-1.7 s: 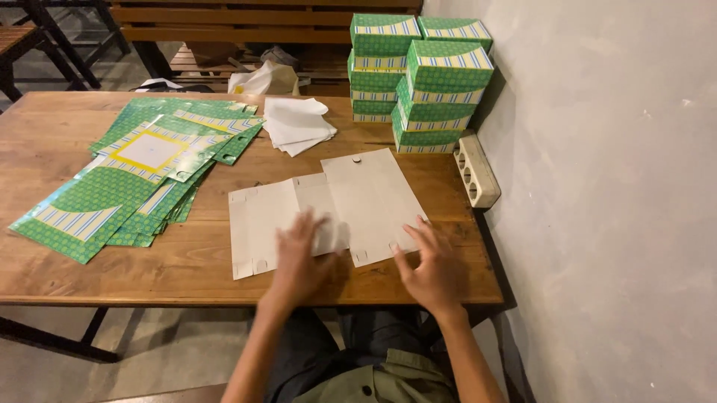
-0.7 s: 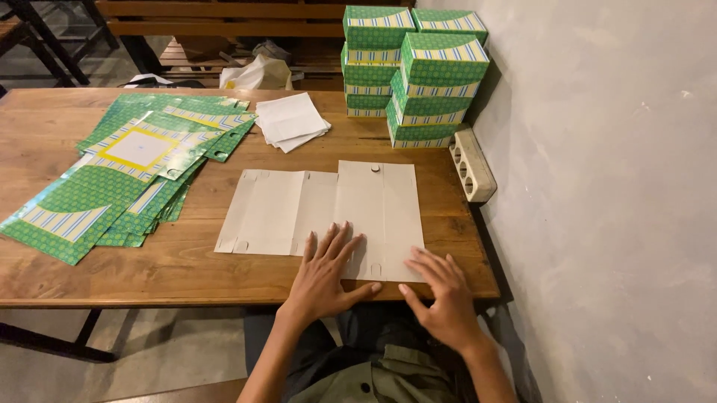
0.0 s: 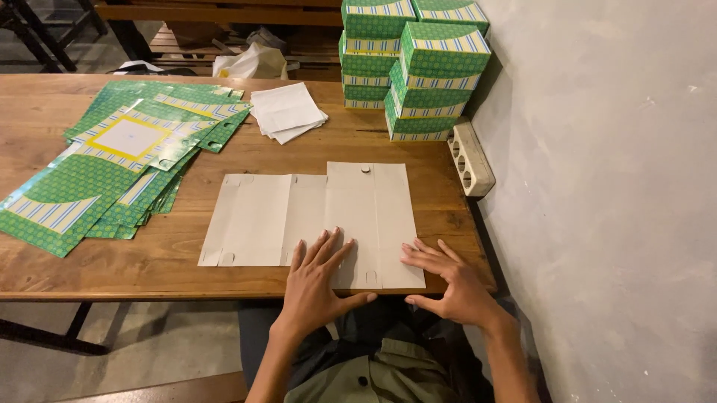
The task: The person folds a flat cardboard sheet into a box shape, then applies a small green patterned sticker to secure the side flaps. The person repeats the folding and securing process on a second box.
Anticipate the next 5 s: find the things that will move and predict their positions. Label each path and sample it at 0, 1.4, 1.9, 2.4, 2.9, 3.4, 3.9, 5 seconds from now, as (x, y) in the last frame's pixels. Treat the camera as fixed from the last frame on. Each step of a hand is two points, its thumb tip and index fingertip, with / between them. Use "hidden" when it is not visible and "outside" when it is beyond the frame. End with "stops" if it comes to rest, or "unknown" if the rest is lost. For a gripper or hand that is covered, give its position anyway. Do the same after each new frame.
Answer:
left hand: (376, 301)/(353, 242) (383, 292)/(342, 223) (373, 275)/(344, 223) (366, 226)/(371, 216) (362, 226)/(370, 217) (361, 226)/(369, 217) (349, 216)/(355, 202) (363, 230)/(373, 222)
right hand: (404, 302)/(399, 260) (383, 227)/(378, 190) (377, 233)/(369, 197) (377, 235)/(371, 197) (378, 286)/(384, 243) (376, 282)/(372, 241) (387, 255)/(378, 241) (390, 234)/(387, 227)

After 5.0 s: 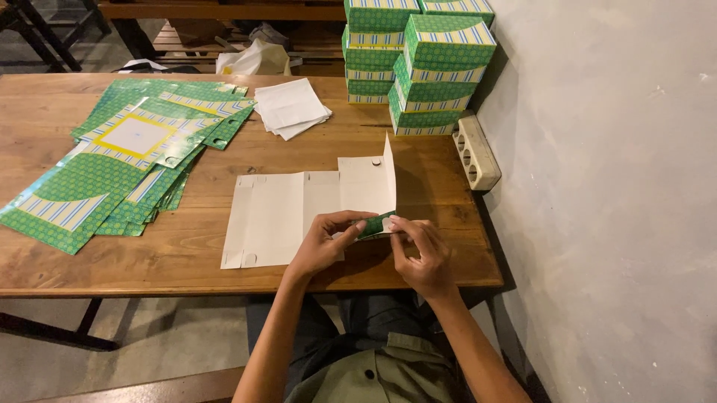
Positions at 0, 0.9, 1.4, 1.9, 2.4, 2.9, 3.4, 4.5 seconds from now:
cardboard box blank, white inside and green outside: (319, 208) (315, 210) (315, 210) (316, 210) (318, 208) (320, 207) (341, 232) (340, 208)
left hand: (366, 225)/(377, 217) (370, 228)/(381, 216) (373, 230)/(381, 216) (378, 239)/(388, 220) (381, 246)/(392, 234) (378, 242)/(389, 236) (361, 284)/(370, 295) (317, 238)/(315, 233)
right hand: (394, 229)/(390, 222) (394, 226)/(387, 221) (391, 228)/(396, 214) (391, 223)/(404, 203) (396, 219)/(405, 197) (420, 205)/(414, 199) (426, 227)/(429, 196) (307, 303)/(313, 244)

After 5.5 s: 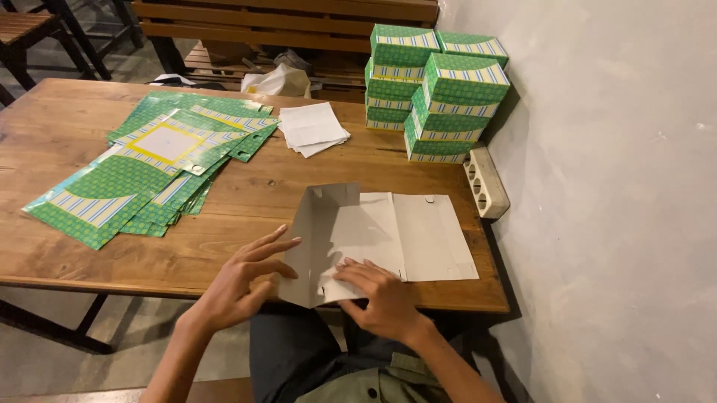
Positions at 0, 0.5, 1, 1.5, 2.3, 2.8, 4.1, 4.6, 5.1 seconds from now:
cardboard box blank, white inside and green outside: (370, 241) (368, 239) (374, 234) (388, 231) (398, 228) stops
left hand: (273, 281)/(296, 283) (268, 276)/(287, 273) (289, 244)/(290, 241) (308, 245)/(318, 236) (331, 242)/(334, 238) (334, 247)/(336, 245) (344, 273)/(345, 253) (340, 264)/(342, 256) (346, 268)/(344, 260)
right hand: (338, 301)/(334, 275) (348, 246)/(357, 255) (352, 242)/(352, 235) (345, 261)/(338, 255) (346, 255)/(345, 257) (351, 262)/(346, 275) (358, 253)/(355, 261) (370, 246)/(380, 226) (366, 245)/(368, 232)

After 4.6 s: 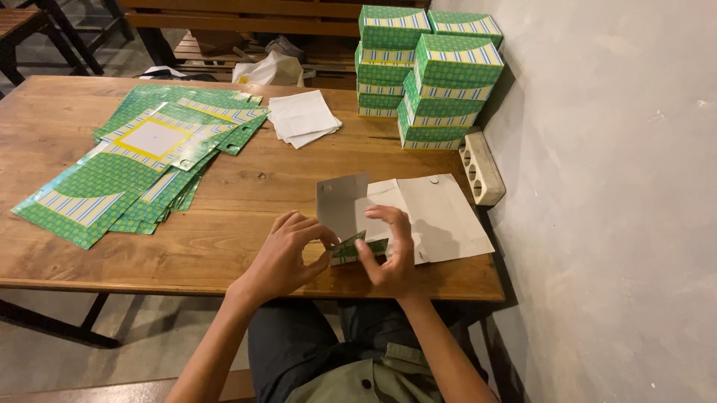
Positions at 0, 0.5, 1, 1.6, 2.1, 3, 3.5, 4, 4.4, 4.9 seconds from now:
cardboard box blank, white inside and green outside: (390, 219) (390, 219) (390, 219) (391, 220) (392, 218) (387, 227) (376, 222) (367, 218) stops
left hand: (328, 257)/(330, 249) (335, 260)/(332, 253) (336, 254)/(338, 247) (334, 256)/(340, 249) (357, 264)/(358, 248) (359, 265)/(362, 256) (362, 265)/(363, 258) (364, 262)/(364, 263) stops
right hand: (357, 239)/(367, 217) (355, 238)/(356, 224) (356, 236)/(355, 226) (358, 237)/(354, 229) (380, 242)/(383, 227) (403, 257)/(401, 251) (391, 257)/(383, 239) (379, 247)/(372, 222) (374, 251)/(369, 228) (380, 252)/(372, 233)

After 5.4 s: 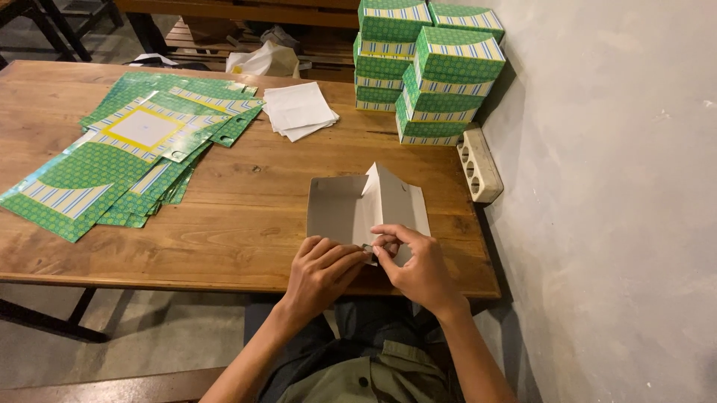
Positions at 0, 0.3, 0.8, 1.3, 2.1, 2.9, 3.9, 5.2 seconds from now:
left hand: (363, 258)/(365, 259) (364, 255)/(362, 255) (362, 261)/(361, 250) (360, 262)/(359, 251) (355, 269)/(356, 259) (363, 243)/(361, 244) (358, 246)/(354, 246) (345, 267)/(347, 264)
right hand: (376, 252)/(368, 235) (372, 252)/(363, 234) (369, 263)/(358, 242) (369, 264)/(360, 241) (372, 267)/(361, 239) (368, 261)/(358, 226) (370, 261)/(357, 217) (367, 266)/(351, 222)

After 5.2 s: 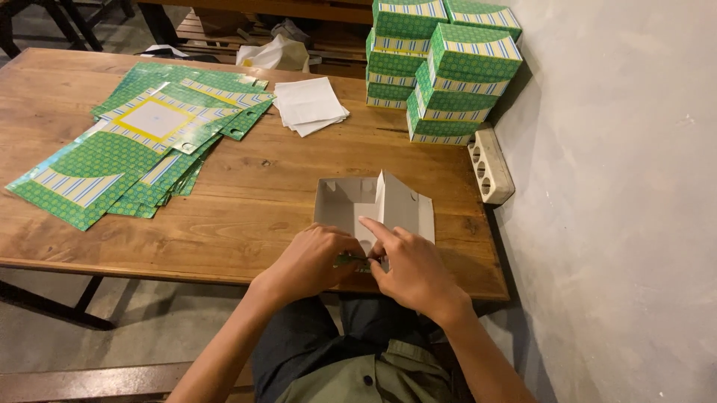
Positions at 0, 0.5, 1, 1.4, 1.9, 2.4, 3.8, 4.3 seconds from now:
cardboard box blank, white inside and green outside: (373, 221) (374, 221) (363, 242) (369, 220) (374, 207) (370, 205) (385, 207) (388, 208)
left hand: (354, 266)/(356, 263) (353, 261)/(355, 248) (318, 260)/(330, 244) (347, 223)/(345, 184) (362, 253)/(380, 235) (356, 240)/(357, 235) (387, 238)/(392, 232) (391, 238)/(398, 229)
right hand: (377, 266)/(361, 221) (376, 256)/(363, 224) (392, 227)/(372, 199) (371, 229)/(372, 216) (394, 248)/(384, 223) (410, 242)/(405, 233) (398, 248)/(398, 257) (401, 244)/(398, 256)

